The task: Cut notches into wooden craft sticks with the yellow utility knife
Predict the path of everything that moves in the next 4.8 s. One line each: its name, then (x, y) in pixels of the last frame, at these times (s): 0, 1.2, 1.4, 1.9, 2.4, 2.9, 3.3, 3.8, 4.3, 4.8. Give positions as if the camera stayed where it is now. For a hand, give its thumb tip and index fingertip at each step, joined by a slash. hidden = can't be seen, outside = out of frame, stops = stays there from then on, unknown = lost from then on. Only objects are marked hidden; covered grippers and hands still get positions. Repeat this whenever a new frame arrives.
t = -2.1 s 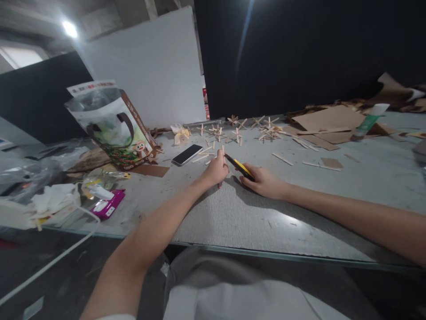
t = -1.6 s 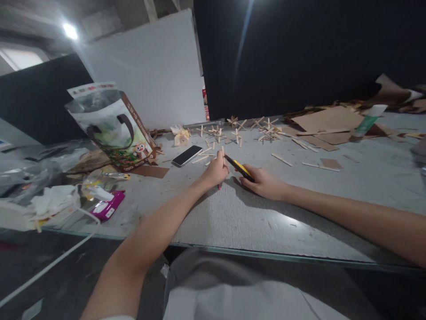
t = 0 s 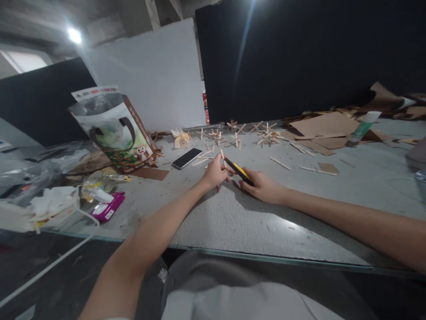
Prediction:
wooden craft stick: (222, 156) (223, 156) (223, 156) (222, 155) (220, 156) (220, 156) (219, 156) (213, 153) (224, 153) (223, 153)
left hand: (227, 172)/(229, 161) (227, 173)/(228, 162) (226, 173)/(229, 162) (226, 172)/(227, 162) (227, 170)/(228, 160) (225, 171)/(227, 158) (225, 171)/(228, 160) (221, 162)/(217, 157) (227, 166)/(225, 162) (227, 166)/(227, 159)

